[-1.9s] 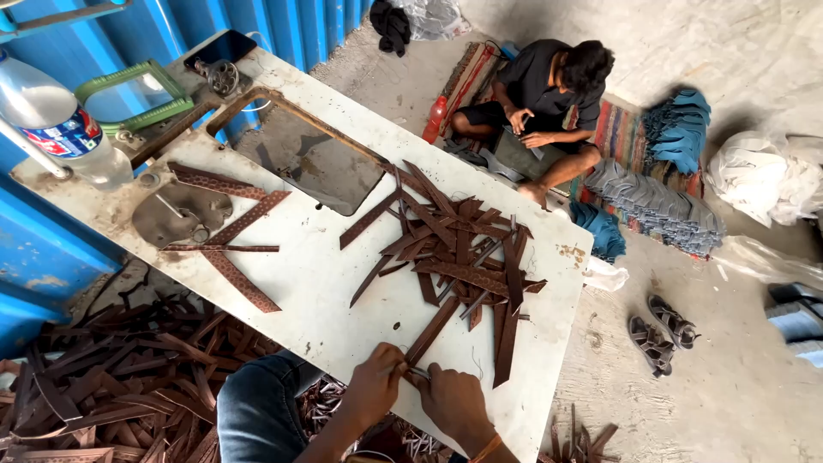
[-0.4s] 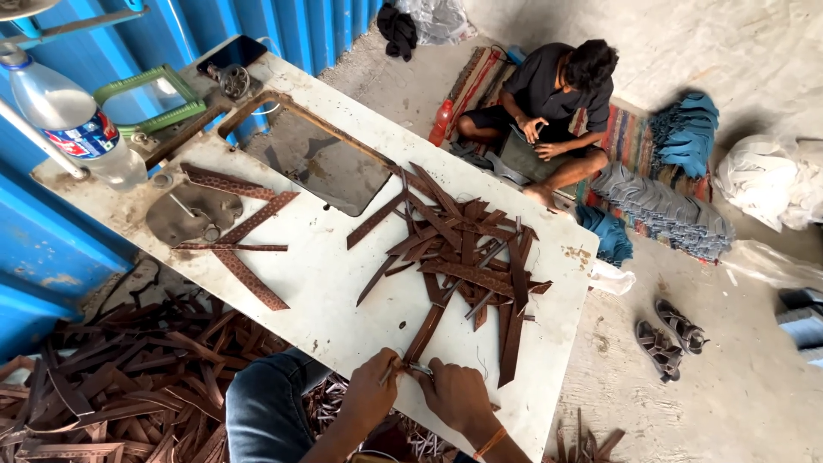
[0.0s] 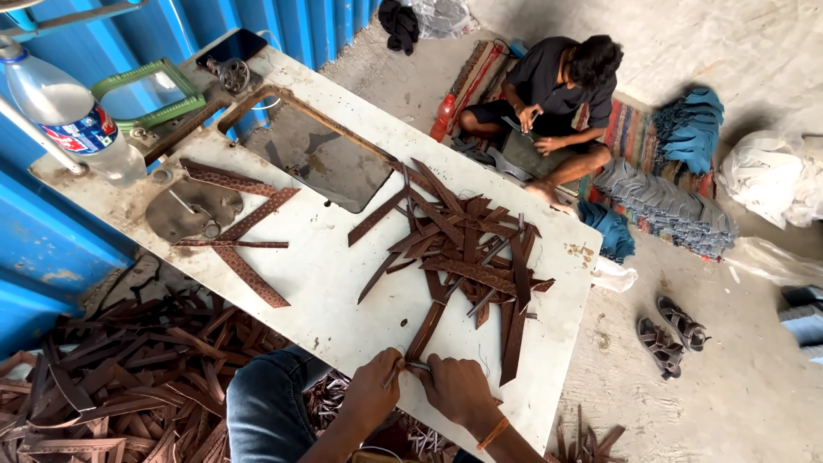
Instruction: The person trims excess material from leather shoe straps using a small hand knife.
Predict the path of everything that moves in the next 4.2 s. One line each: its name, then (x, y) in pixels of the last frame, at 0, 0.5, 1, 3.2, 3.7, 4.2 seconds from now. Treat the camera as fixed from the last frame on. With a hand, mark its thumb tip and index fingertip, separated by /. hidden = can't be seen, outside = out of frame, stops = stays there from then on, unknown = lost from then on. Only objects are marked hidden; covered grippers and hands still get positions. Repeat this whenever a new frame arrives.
small hand knife: (418, 367) (417, 372) (418, 375) hidden hidden (449, 361)
brown V-shaped leather strap: hidden hidden hidden (405, 323) (394, 346) (414, 343)
right hand: (417, 370)/(435, 376) (419, 380)/(434, 384) (413, 379)/(431, 385) (460, 392)/(456, 371) (438, 389)/(447, 368) (442, 369)/(452, 355)

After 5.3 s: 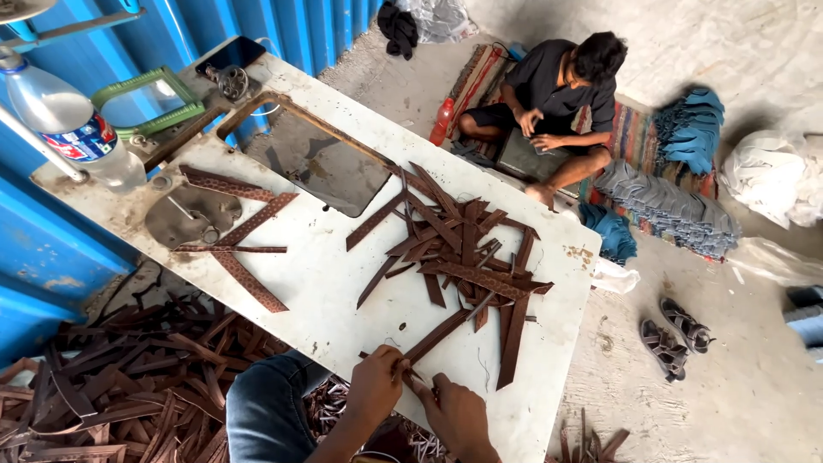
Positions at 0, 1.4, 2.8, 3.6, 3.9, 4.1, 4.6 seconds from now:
small hand knife: (422, 379) (421, 378) (416, 374) (413, 372) (412, 368) (410, 371) (395, 367)
brown V-shaped leather strap: (422, 350) (423, 352) (422, 349) (418, 347) (411, 347) stops
left hand: (408, 361)/(402, 365) (404, 364)/(402, 366) (395, 356)/(393, 365) (388, 359)/(382, 361) (372, 352)/(378, 361) (357, 352)/(368, 364) (362, 349)/(372, 362)
right hand: (418, 386)/(438, 398) (415, 378)/(434, 391) (410, 377)/(434, 393) (407, 376)/(426, 385) (410, 373)/(425, 382) (406, 374)/(425, 379) (391, 374)/(411, 380)

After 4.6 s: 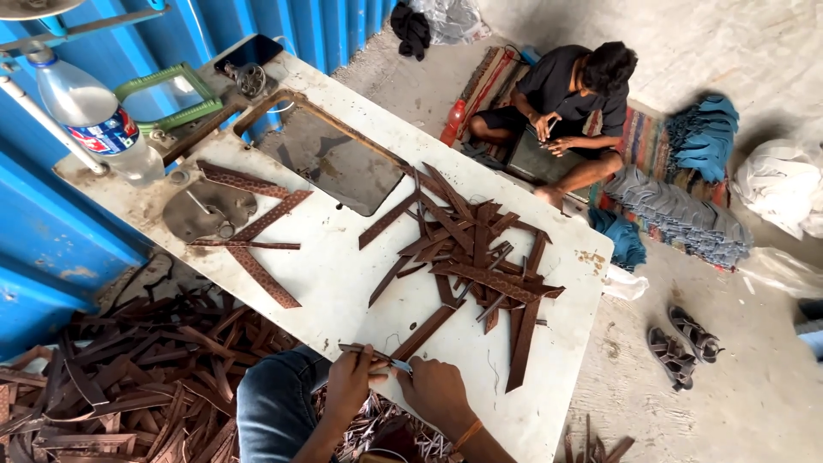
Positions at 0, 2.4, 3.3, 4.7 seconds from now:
small hand knife: (401, 365) hidden (433, 393) (432, 385)
brown V-shaped leather strap: (511, 289) (429, 350) (436, 361) (439, 352)
right hand: (398, 372)/(417, 379) (440, 387)/(449, 375) (424, 400)/(435, 404) (431, 392)/(445, 402)

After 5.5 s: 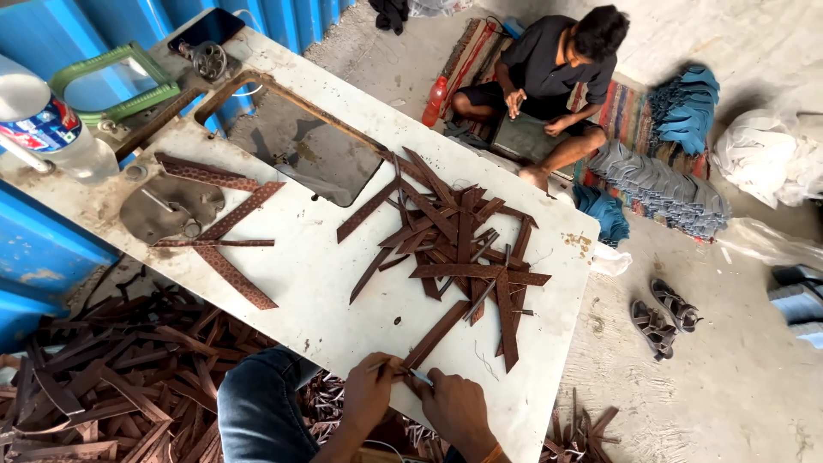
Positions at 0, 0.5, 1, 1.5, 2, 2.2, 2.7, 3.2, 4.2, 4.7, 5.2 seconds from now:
small hand knife: (420, 377) (418, 379) (415, 376) (410, 374) (418, 378) (415, 378) (412, 375) (410, 372) hidden hidden (530, 340)
brown V-shaped leather strap: (424, 347) (422, 349) (419, 349) (417, 348) (422, 344) (422, 345) (420, 346) (419, 346) (401, 357) hidden hidden
brown V-shaped leather strap: (498, 274) (498, 274) (498, 274) (498, 274) (498, 274) (498, 274) (498, 274) (498, 274) (498, 274) (506, 281) (491, 323)
left hand: (396, 358)/(396, 364) (397, 368)/(392, 366) (383, 351)/(384, 364) (379, 352)/(381, 363) (409, 374)/(403, 370) (401, 363)/(393, 361) (392, 363)/(380, 360) (385, 359)/(374, 355) (314, 393)/(318, 388) (341, 380)/(353, 383) (351, 402)/(353, 401)
right hand: (417, 380)/(433, 390) (414, 385)/(432, 391) (410, 381)/(429, 388) (404, 376)/(424, 390) (413, 386)/(426, 389) (412, 386)/(426, 385) (407, 383)/(424, 385) (404, 378)/(422, 385) (398, 410)/(410, 387) (492, 313)/(514, 307) (507, 335)/(520, 328)

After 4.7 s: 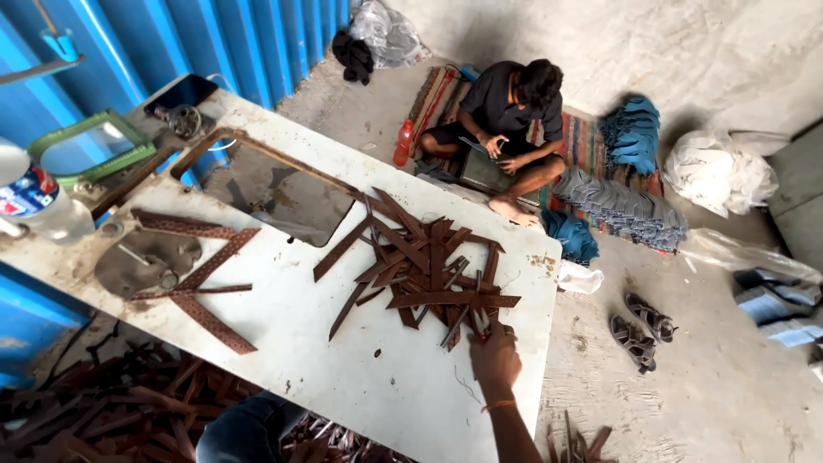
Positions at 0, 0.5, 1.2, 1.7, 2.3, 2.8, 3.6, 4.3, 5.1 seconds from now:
small hand knife: hidden (502, 355) (424, 388) (444, 394) (422, 406) (417, 411) (406, 408) (405, 402) (403, 413)
brown V-shaped leather strap: (478, 302) (464, 342) (389, 396) (394, 367) (399, 369) (400, 369) (404, 372) (401, 369) (407, 380)
left hand: (325, 420)/(338, 423) (337, 443)/(339, 443) (387, 415)/(376, 399) (379, 419)/(382, 394) (385, 395)/(385, 395) (386, 390)/(383, 395) (390, 405)/(382, 398) (386, 393)/(381, 396) (386, 399)/(379, 401)
right hand: (469, 335)/(489, 328) (481, 353)/(492, 345) (429, 394)/(420, 363) (430, 397)/(436, 395) (413, 413)/(419, 398) (405, 409)/(420, 402) (404, 411)/(420, 418) (400, 408)/(420, 415) (400, 419)/(419, 424)

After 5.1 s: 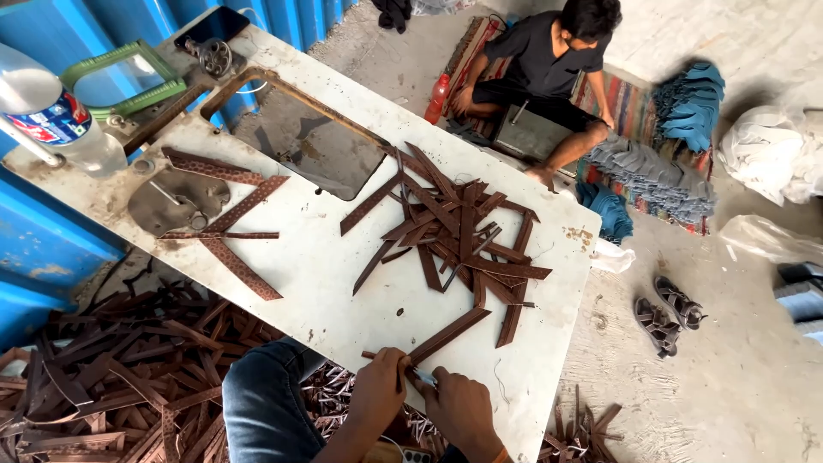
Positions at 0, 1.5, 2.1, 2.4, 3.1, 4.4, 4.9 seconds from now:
small hand knife: (424, 378) (421, 362) (419, 372) stops
brown V-shaped leather strap: (431, 347) (424, 332) (425, 339) (423, 337) (419, 332) (425, 336) (426, 336)
left hand: (407, 363)/(401, 364) (412, 363)/(408, 357) (398, 371)/(394, 359) (395, 368)/(393, 356) (390, 356)/(389, 354) (390, 353)/(392, 355) (390, 348)/(392, 354)
right hand: (421, 384)/(439, 390) (421, 374)/(430, 372) stops

